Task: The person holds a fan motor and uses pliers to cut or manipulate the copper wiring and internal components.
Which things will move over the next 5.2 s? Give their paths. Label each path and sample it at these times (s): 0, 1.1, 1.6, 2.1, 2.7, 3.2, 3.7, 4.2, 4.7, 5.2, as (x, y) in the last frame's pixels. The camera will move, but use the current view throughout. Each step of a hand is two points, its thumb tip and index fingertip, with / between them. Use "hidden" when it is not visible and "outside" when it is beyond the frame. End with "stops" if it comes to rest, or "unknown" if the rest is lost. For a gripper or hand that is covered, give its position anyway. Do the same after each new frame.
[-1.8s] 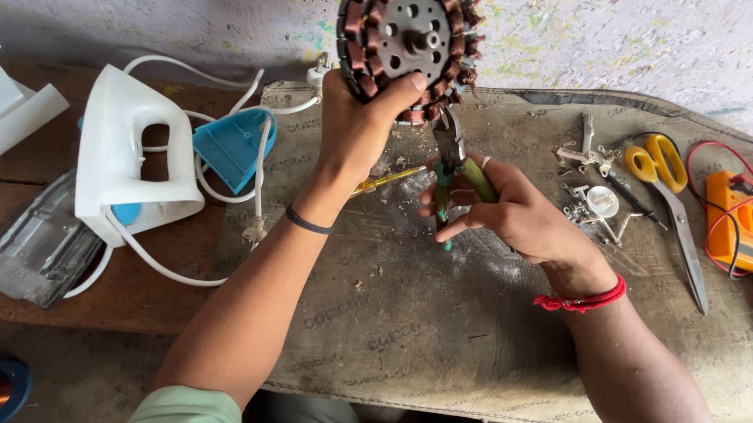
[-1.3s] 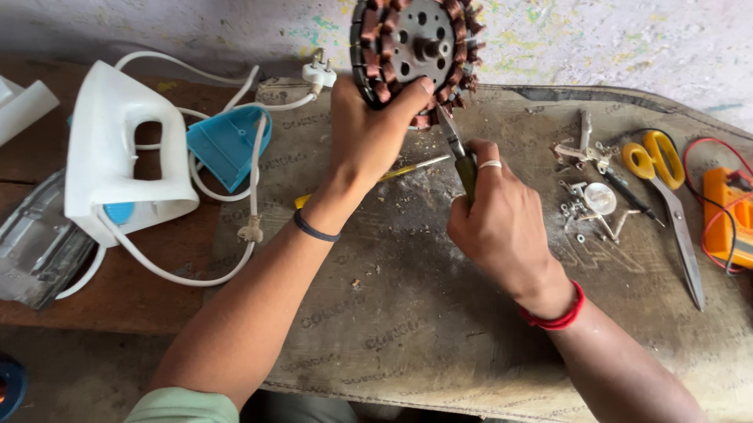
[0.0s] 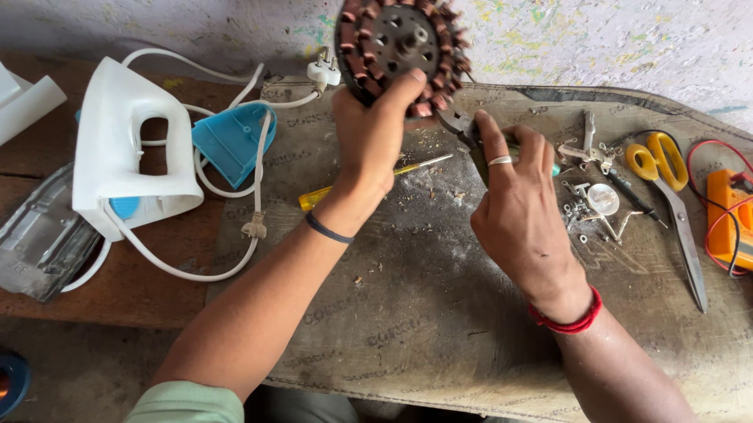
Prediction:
fan motor stator with copper coils: (401, 46) (417, 44) (436, 47) (450, 67) (415, 27) (442, 44) (440, 48) (409, 84) (428, 119) (439, 126)
green-handled cutting pliers: (485, 150) (466, 171) (479, 201) (464, 187) (468, 203) (472, 203) (463, 190) (457, 270) (570, 134) (553, 149)
left hand: (415, 77)/(420, 73) (421, 83)/(424, 71) (421, 100)/(425, 54) (441, 113)/(437, 112) (419, 76)/(434, 56) (438, 97)/(443, 80) (441, 95)/(439, 83) (416, 101)/(420, 106) (427, 94)/(387, 143) (289, 12)/(341, 27)
right hand: (506, 187)/(485, 113) (480, 216)/(447, 159) (500, 238)/(451, 188) (472, 222)/(438, 190) (493, 244)/(425, 194) (493, 239)/(430, 191) (450, 217)/(441, 188) (474, 291)/(428, 275) (590, 125)/(569, 100) (569, 137)/(547, 112)

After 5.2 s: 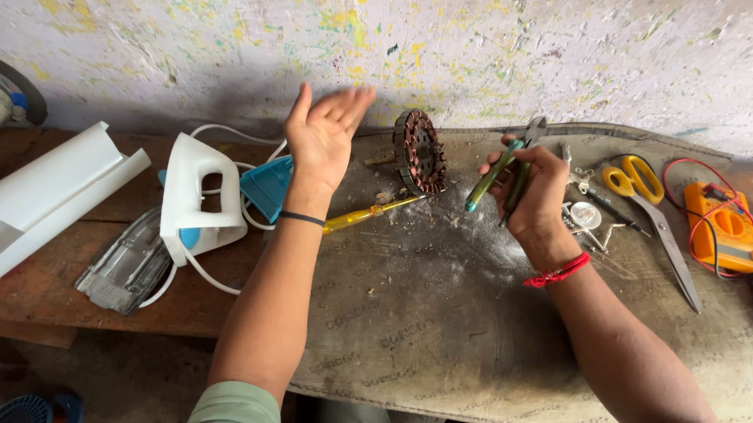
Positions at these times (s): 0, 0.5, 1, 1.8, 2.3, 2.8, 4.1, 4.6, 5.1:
fan motor stator with copper coils: (420, 153) (420, 153) (420, 153) (420, 153) (420, 153) (417, 160) (418, 156) (373, 114) (360, 105)
green-handled cutting pliers: (513, 165) (514, 164) (517, 165) (511, 167) (503, 162) (525, 144) (510, 155) (492, 166) (436, 174)
left hand: (308, 92)/(342, 97) (340, 109)/(361, 130) (345, 122)/(364, 142) (340, 82)/(341, 51) (342, 98)/(353, 116) (392, 131)/(387, 138) (423, 167)/(409, 189) (377, 122)/(389, 136) (374, 122)/(376, 130)
right hand: (522, 153)/(504, 138) (526, 153)/(509, 139) (523, 161)/(513, 140) (514, 162)/(505, 143) (500, 167)/(509, 137) (515, 150)/(540, 110) (512, 147)/(517, 142) (495, 166)/(484, 151) (454, 206)/(426, 148)

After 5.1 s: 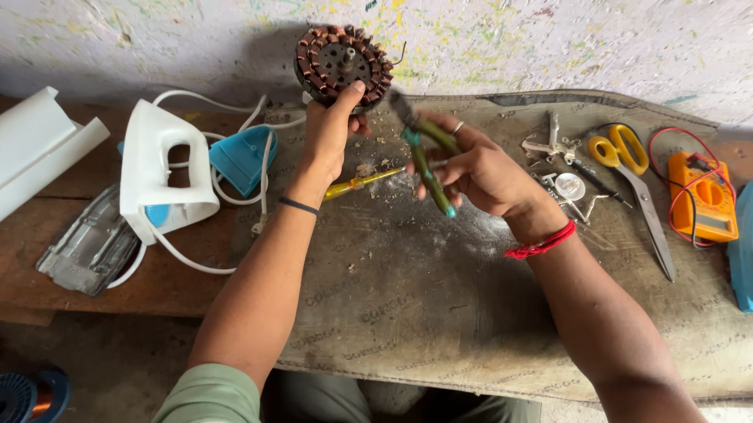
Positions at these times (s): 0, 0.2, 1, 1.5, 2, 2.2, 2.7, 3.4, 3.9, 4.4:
fan motor stator with copper coils: (344, 68) (341, 68) (354, 71) (354, 72) (354, 72) (354, 72) (357, 68) (352, 51) (344, 47) (342, 45)
green-handled cutting pliers: (425, 145) (404, 162) (410, 153) (409, 154) (409, 153) (408, 153) (409, 157) (411, 148) (405, 146) (405, 144)
left hand: (359, 88)/(361, 97) (355, 84)/(358, 94) (370, 94)/(372, 106) (368, 94)/(373, 104) (369, 93)/(374, 105) (369, 92)/(374, 103) (371, 92)/(375, 102) (367, 80)/(376, 87) (364, 79)/(372, 82) (362, 75)/(369, 86)
right hand: (443, 179)/(414, 117) (436, 191)/(403, 139) (429, 180)/(409, 129) (429, 182)/(408, 128) (427, 183)/(408, 127) (427, 183)/(406, 127) (397, 169)/(401, 178) (385, 184)/(410, 183) (418, 185)/(394, 169) (418, 185)/(393, 158)

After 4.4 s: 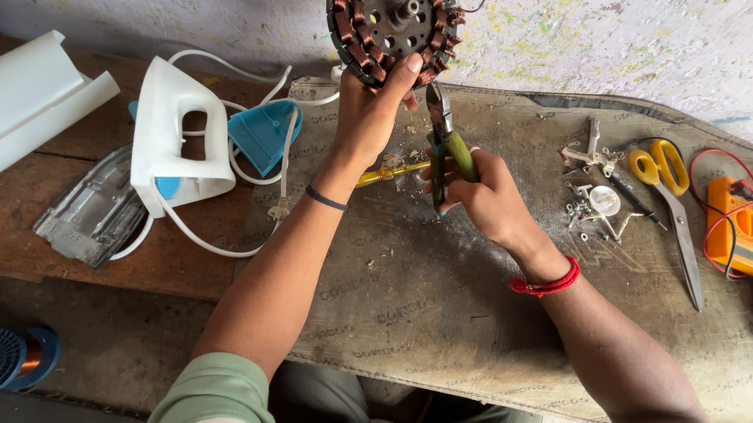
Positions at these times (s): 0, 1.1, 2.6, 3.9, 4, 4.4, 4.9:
fan motor stator with copper coils: (394, 24) (403, 33) (405, 34) (411, 43) stops
green-handled cutting pliers: (445, 142) (450, 151) (451, 149) (451, 154) stops
left hand: (414, 62)/(416, 74) (423, 72)/(422, 84) (426, 73)/(428, 82) (430, 77)/(421, 109) (429, 76)/(418, 112) (426, 75)/(419, 104) (426, 75)/(424, 99)
right hand: (454, 188)/(428, 155) (459, 190)/(436, 169) (451, 190)/(433, 172) (457, 188)/(441, 186) (458, 189)/(442, 187) (459, 191)/(443, 191) (434, 190)/(432, 188)

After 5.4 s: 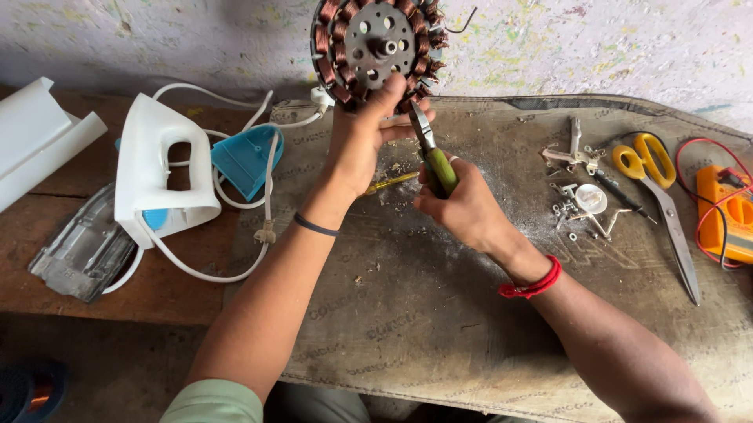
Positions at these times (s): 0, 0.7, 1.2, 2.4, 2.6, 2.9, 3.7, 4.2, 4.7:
fan motor stator with copper coils: (378, 47) (362, 62) stops
right hand: (413, 201)/(424, 183) (437, 199)/(415, 180) (438, 196)/(416, 178) (393, 200)/(427, 212) (393, 197)/(421, 208) (428, 199)/(410, 184) (436, 199)/(415, 186) (437, 195)/(423, 190) (397, 205)/(422, 208)

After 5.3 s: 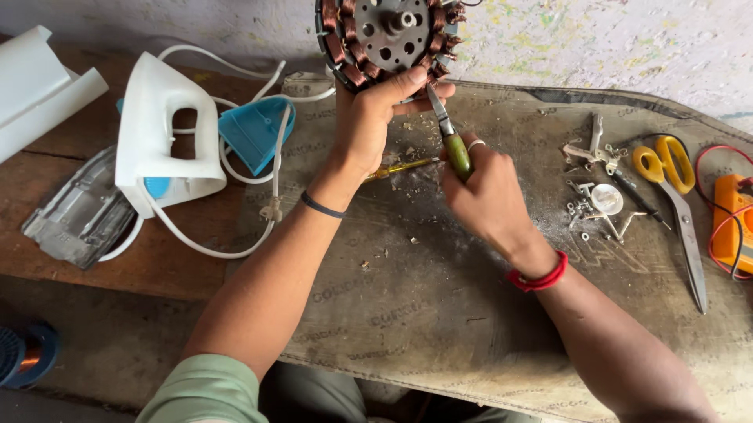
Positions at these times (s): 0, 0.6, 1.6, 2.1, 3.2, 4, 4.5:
green-handled cutting pliers: (453, 143) (446, 146) (445, 153) (444, 151) (447, 154) (442, 157) (447, 149)
right hand: (453, 171)/(452, 162) (453, 189)/(427, 165) (414, 191)/(433, 193) (415, 193)/(436, 191) (454, 190)/(430, 175) (410, 195)/(430, 192) (446, 174)/(444, 160)

